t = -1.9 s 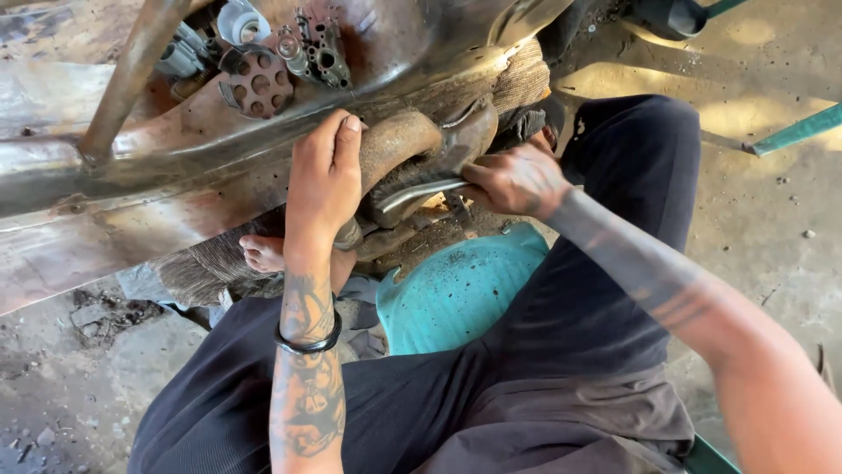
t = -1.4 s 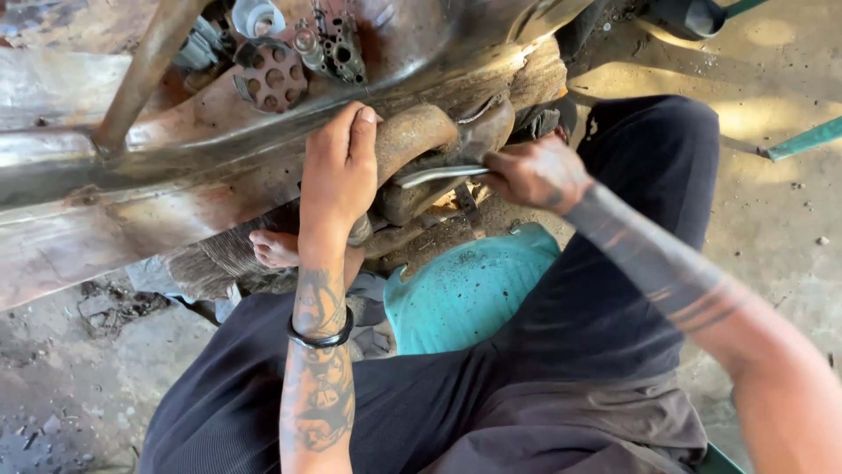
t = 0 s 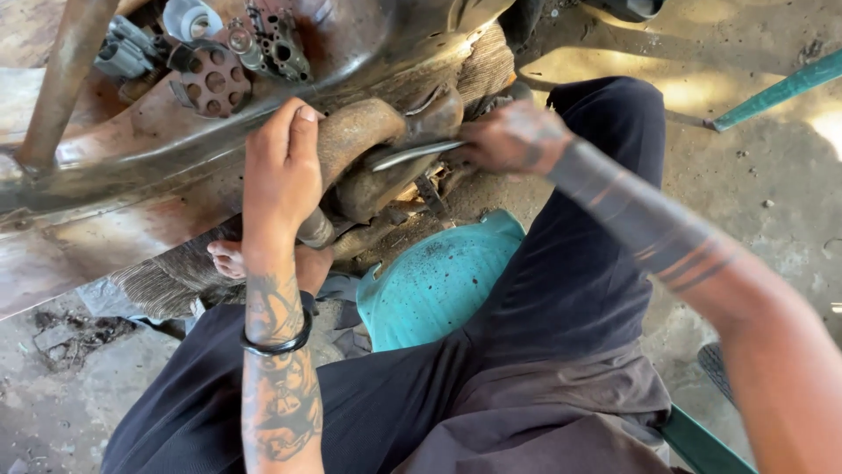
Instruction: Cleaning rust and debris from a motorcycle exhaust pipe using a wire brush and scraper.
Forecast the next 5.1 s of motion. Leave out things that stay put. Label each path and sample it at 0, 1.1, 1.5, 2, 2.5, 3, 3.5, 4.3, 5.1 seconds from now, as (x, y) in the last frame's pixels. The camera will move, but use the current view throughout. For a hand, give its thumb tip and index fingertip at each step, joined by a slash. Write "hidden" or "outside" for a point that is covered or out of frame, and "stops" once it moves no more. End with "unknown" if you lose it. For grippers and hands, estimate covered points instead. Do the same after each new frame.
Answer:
rusty motorcycle exhaust pipe: (371, 151) (366, 150) (370, 150) (370, 151) (367, 156) (379, 148) (396, 146) stops
wire brush: (424, 150) (457, 134) (433, 153) (423, 164) (463, 128) (620, 46) (452, 145) (407, 204) (515, 129)
right hand: (456, 158)/(469, 150) (479, 139)/(487, 126) (463, 152)/(478, 144) (451, 154)/(471, 142) (485, 129)/(509, 124) (632, 67)/(665, 93) (470, 182)/(467, 183) (422, 254)/(417, 244) (505, 169)/(505, 172)

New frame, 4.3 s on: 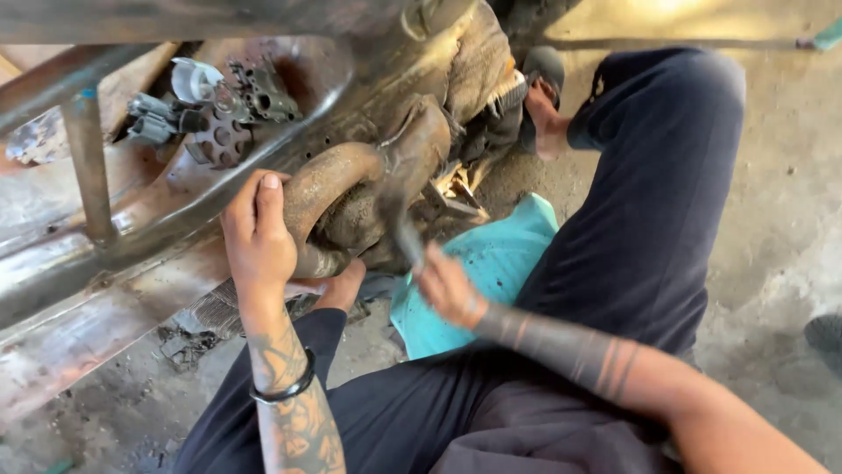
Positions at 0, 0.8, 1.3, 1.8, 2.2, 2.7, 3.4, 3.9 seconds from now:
rusty motorcycle exhaust pipe: (362, 187) (357, 191) (374, 204) (391, 205) (397, 196) (390, 195) (383, 198) (378, 199)
wire brush: (400, 226) (508, 123) (471, 121) (449, 164) (479, 144) (477, 91) (453, 129) (460, 125)
left hand: (266, 183)/(290, 189) (268, 187)/(289, 192) (315, 212)/(317, 215) (368, 248)/(351, 239) (371, 250)/(354, 241) (373, 253)/(353, 240) (370, 261)/(347, 247) (377, 261)/(348, 245)
right hand: (422, 274)/(417, 264) (503, 168)/(506, 171) (485, 159)/(488, 163) (501, 157)/(503, 150) (516, 130)/(509, 120) (521, 75)/(512, 72) (484, 82)/(511, 108) (486, 80)/(514, 105)

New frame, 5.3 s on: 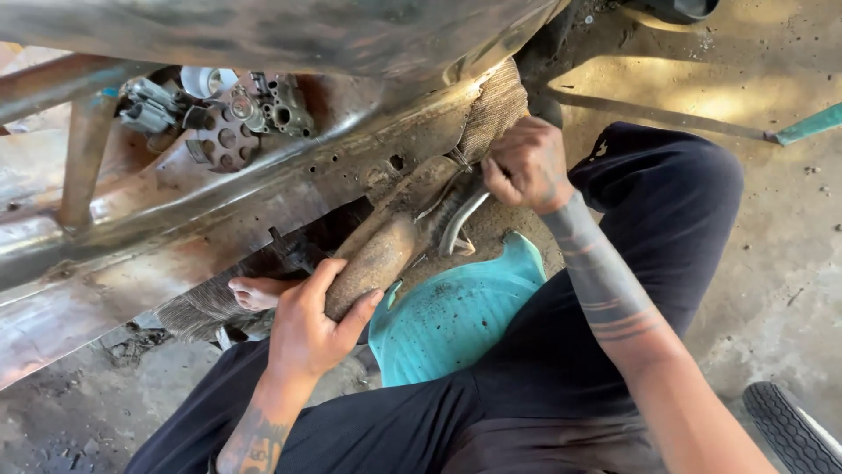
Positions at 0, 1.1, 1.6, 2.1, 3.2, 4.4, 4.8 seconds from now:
rusty motorcycle exhaust pipe: (392, 232) (390, 233) (392, 230) (388, 231) (397, 227) (391, 248) (383, 250)
wire brush: (460, 217) (452, 201) (480, 164) (450, 222) (581, 89) (491, 186) (441, 169)
left hand: (384, 297)/(357, 272) (374, 293)/(351, 272) (372, 294)/(348, 272) (372, 294)/(348, 272) (372, 296)/(348, 274) (401, 318)/(364, 285) (399, 318)/(360, 284)
right hand: (493, 150)/(518, 171) (483, 147)/(506, 169) (501, 123)/(517, 150) (479, 153)/(500, 174) (604, 109)/(594, 131) (517, 230)/(516, 222) (470, 212)/(472, 199)

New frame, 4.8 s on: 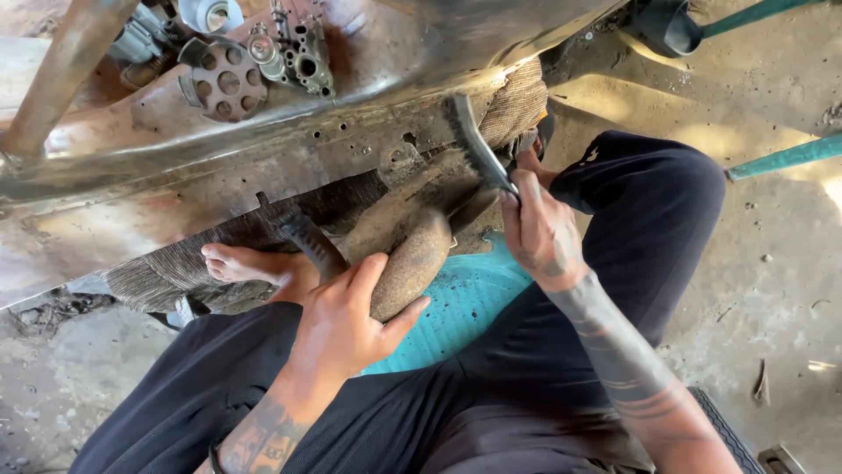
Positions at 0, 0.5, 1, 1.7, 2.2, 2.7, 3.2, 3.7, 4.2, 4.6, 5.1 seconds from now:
wire brush: (480, 151) (470, 159) (437, 171) (436, 173) (465, 156) (470, 149) (504, 135) (490, 151) (496, 144) (490, 149) (475, 178)
right hand: (504, 200)/(507, 187) (490, 214)/(491, 201) (469, 228)/(474, 215) (501, 192)/(513, 183) (497, 208)/(500, 198) (498, 211)/(501, 197) (528, 187)/(534, 177) (525, 184)/(537, 181) (522, 171)/(533, 172) (524, 168)/(532, 165) (516, 185)/(513, 173)

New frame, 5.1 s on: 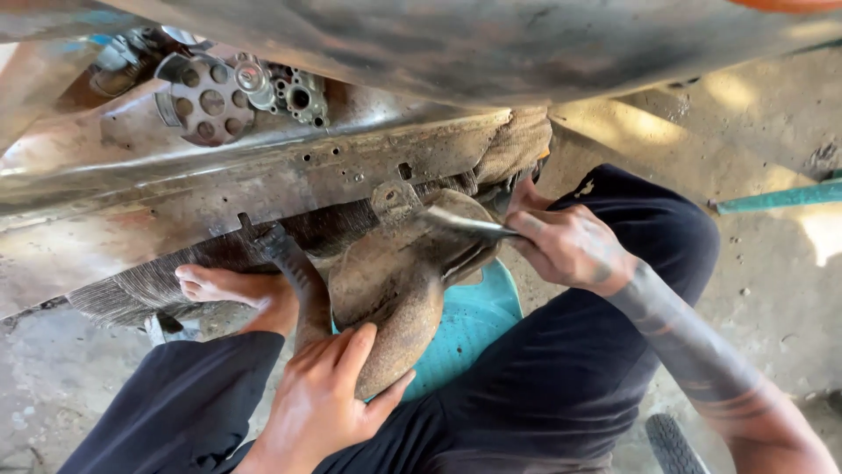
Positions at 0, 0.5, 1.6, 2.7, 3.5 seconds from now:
rusty motorcycle exhaust pipe: (401, 276) (399, 270) (392, 278) (394, 274) (384, 276)
wire brush: (468, 224) (492, 227) (490, 248) (543, 185) (490, 217)
right hand: (511, 236)/(509, 223) (529, 229)/(529, 222) (535, 241)/(533, 231) (545, 231)/(536, 245) (527, 252)/(541, 259)

